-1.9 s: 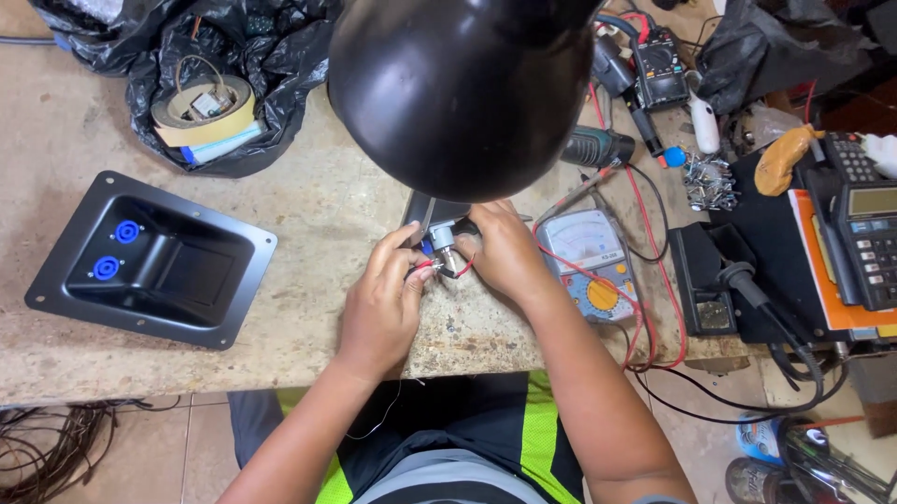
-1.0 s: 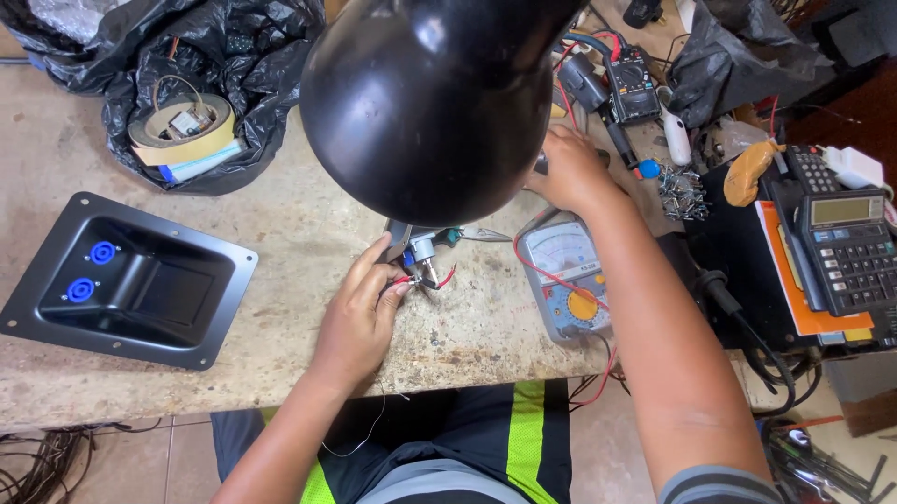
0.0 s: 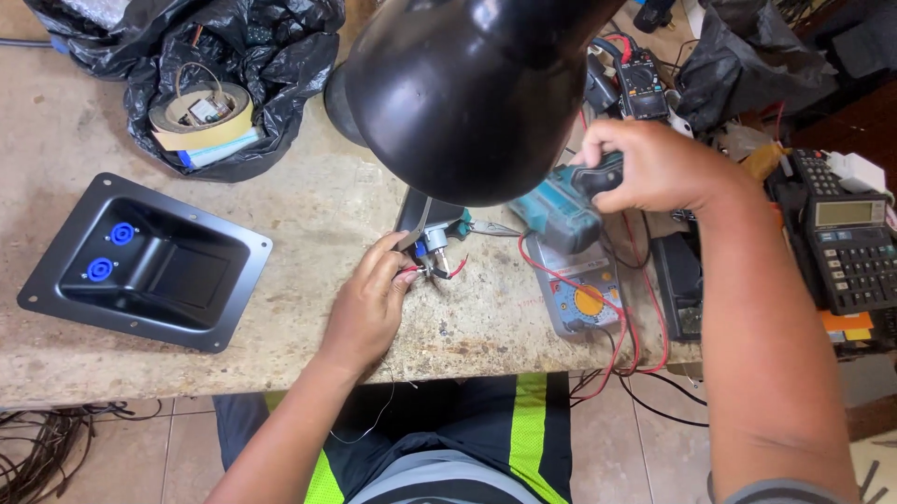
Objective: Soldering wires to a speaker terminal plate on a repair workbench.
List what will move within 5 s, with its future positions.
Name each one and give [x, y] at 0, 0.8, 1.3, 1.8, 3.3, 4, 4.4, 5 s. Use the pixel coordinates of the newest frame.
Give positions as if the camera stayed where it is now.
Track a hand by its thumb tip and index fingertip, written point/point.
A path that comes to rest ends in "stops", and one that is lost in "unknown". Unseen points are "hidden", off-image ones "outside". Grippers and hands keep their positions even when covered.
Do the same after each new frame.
teal and black cordless drill: [568, 200] [473, 205] [499, 177] stops
black cable with red and white wire ends: [409, 272] [408, 271] [413, 287] [449, 304] [373, 396] [272, 334] [314, 141] [321, 232]
thin solder wire: [383, 413] [383, 413] hidden hidden hidden [532, 298] [341, 257] [341, 288]
left hand: [410, 275]/[410, 272] [413, 269]/[410, 270] [421, 288]/[417, 286] [455, 303]/[441, 302] [401, 396]/[402, 394] [295, 306]/[303, 304] [305, 166]/[309, 155] [335, 239]/[325, 224]
right hand: [607, 204]/[600, 172] [491, 195]/[506, 165] [510, 233]/[514, 215] [475, 286]/[459, 284] [474, 322]/[460, 311] [558, 243]/[555, 241] [401, 308]/[394, 306] [386, 359]/[375, 350]

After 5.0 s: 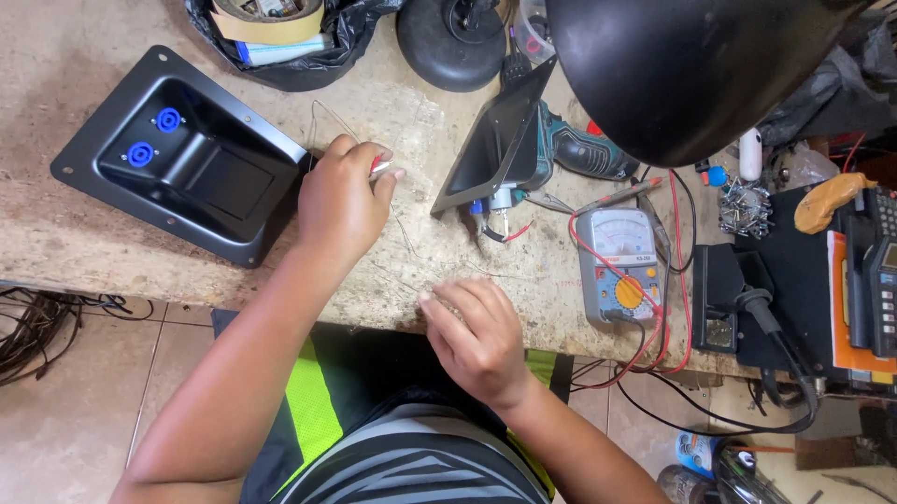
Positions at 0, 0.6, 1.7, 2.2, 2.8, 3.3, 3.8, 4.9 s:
black speaker terminal plate with two blue sockets: [182, 157] [182, 157] [174, 142] [231, 151] [234, 162] stops
black cable with red and white wire ends: [377, 168] [352, 294] [137, 234] [219, 276] [378, 314] [372, 311] [368, 313] [474, 259]
thin solder wire: [401, 231] [389, 205] stops
left hand: [390, 178]/[382, 160] [371, 274]/[368, 252] [171, 200]/[188, 241] [259, 247]/[240, 268] [463, 255]/[474, 235] [458, 253]/[469, 231] [453, 255]/[457, 247] [481, 265]/[481, 254]
right hand: [429, 312]/[421, 301] [511, 309]/[516, 294] [438, 255]/[431, 240] [425, 285]/[427, 269] [524, 247]/[527, 225] [530, 251]/[549, 223] [530, 234]/[534, 226] [495, 264]/[503, 247]

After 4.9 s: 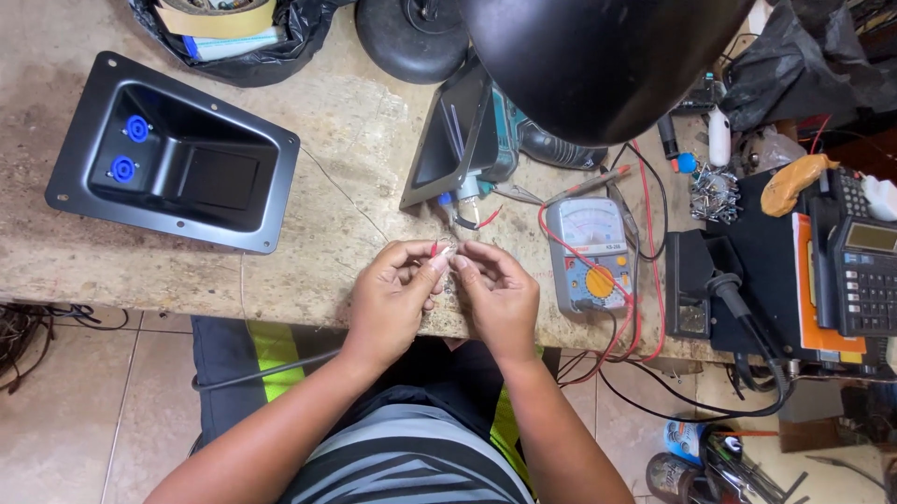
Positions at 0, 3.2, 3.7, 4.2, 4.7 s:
black cable with red and white wire ends: [437, 255] hidden hidden [257, 428] [395, 265]

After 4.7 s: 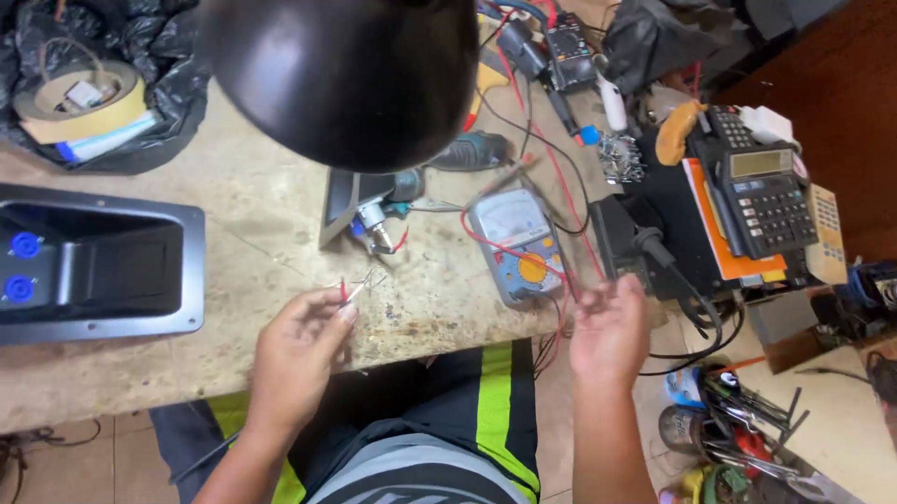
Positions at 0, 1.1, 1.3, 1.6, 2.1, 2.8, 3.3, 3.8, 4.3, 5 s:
black cable with red and white wire ends: [346, 297] [377, 277] [373, 277] [376, 275] [385, 273] stops
soldering iron: [657, 252] [636, 308] [564, 309] [496, 299] [485, 298] [476, 300] stops
left hand: [352, 312]/[349, 300] [379, 293]/[378, 282] [376, 291]/[374, 282] [378, 289]/[372, 280] [385, 286]/[380, 279] stops
right hand: [627, 280]/[621, 284] [654, 337]/[670, 320] [566, 329]/[580, 303] [506, 313]/[515, 292] [490, 311]/[500, 290] [483, 316]/[493, 295] [480, 317]/[489, 297] stops

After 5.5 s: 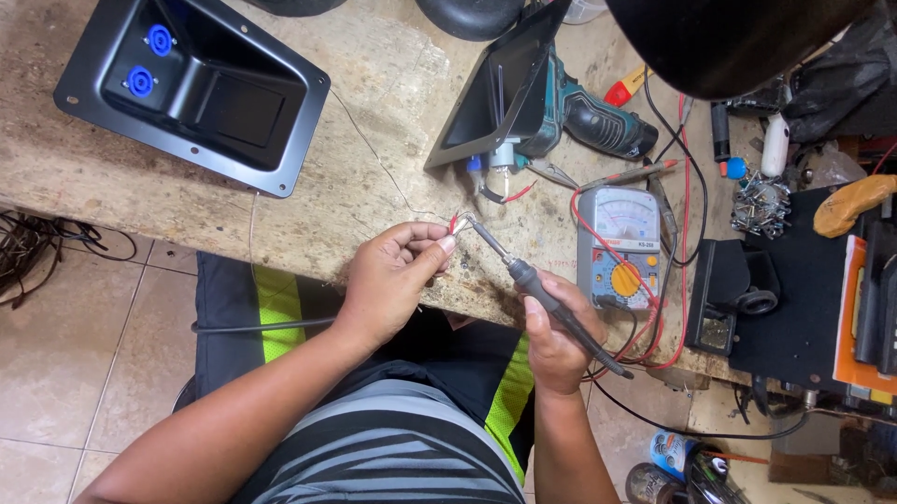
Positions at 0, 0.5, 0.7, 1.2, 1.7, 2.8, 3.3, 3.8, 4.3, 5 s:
teal and black cordless drill: [586, 119] [586, 119] [586, 119] [586, 119] [586, 119] [586, 119] [582, 105] [588, 121] [695, 106] [695, 106]
black speaker terminal plate with wired sockets: [496, 88] [496, 88] [496, 88] [496, 88] [496, 88] [504, 97] [525, 99] [508, 109] [540, 97] [540, 97]
black cable with red and white wire ends: [453, 227] [455, 230] [456, 230] [461, 230] [508, 244] [424, 126] [433, 109] [407, 132] [462, 191] [513, 196]
soldering iron: [533, 284] [532, 286] [532, 286] [619, 275] [665, 252] hidden hidden [643, 141] [758, 181] [625, 205]
left hand: [448, 243]/[446, 232] [449, 248]/[446, 236] [448, 250]/[446, 236] [459, 247]/[455, 230] [507, 260]/[505, 255] [475, 162]/[438, 141] [460, 139]/[439, 130] [460, 160]/[431, 137] [465, 208]/[460, 203] [513, 209]/[506, 195]
right hand: [532, 303]/[549, 286] [529, 302]/[546, 286] [529, 301]/[545, 287] [617, 299]/[642, 280] [666, 283]/[683, 255] [584, 142]/[626, 68] [573, 114]/[601, 43] [592, 154]/[609, 110] [686, 194]/[747, 171] [557, 196]/[609, 171]

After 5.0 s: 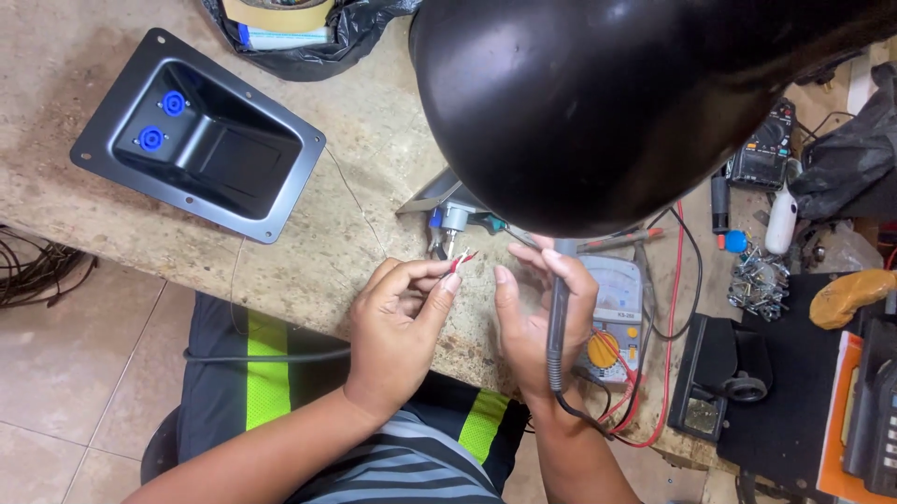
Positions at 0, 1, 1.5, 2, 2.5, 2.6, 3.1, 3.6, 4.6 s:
black cable with red and white wire ends: [455, 266] [456, 271] [437, 273] [435, 272] [440, 266] [440, 264] [440, 257] [435, 256] [432, 255]
soldering iron: [561, 287] [523, 314] [537, 268] [535, 268] [537, 263] [536, 265] [584, 299] [613, 301] [572, 304]
left hand: [453, 279]/[449, 264] [460, 283]/[455, 281] [437, 277]/[432, 273] [431, 277]/[430, 270] [446, 271]/[438, 264] [443, 271]/[437, 264] [441, 270]/[437, 263] [434, 264]/[432, 265] [428, 258]/[427, 262]
right hand: [498, 269]/[545, 252] [474, 293]/[512, 279] [475, 282]/[518, 265] [471, 286]/[509, 273] [477, 287]/[515, 272] [471, 286]/[511, 269] [585, 342]/[607, 288] [604, 323]/[630, 292] [563, 315]/[578, 294]

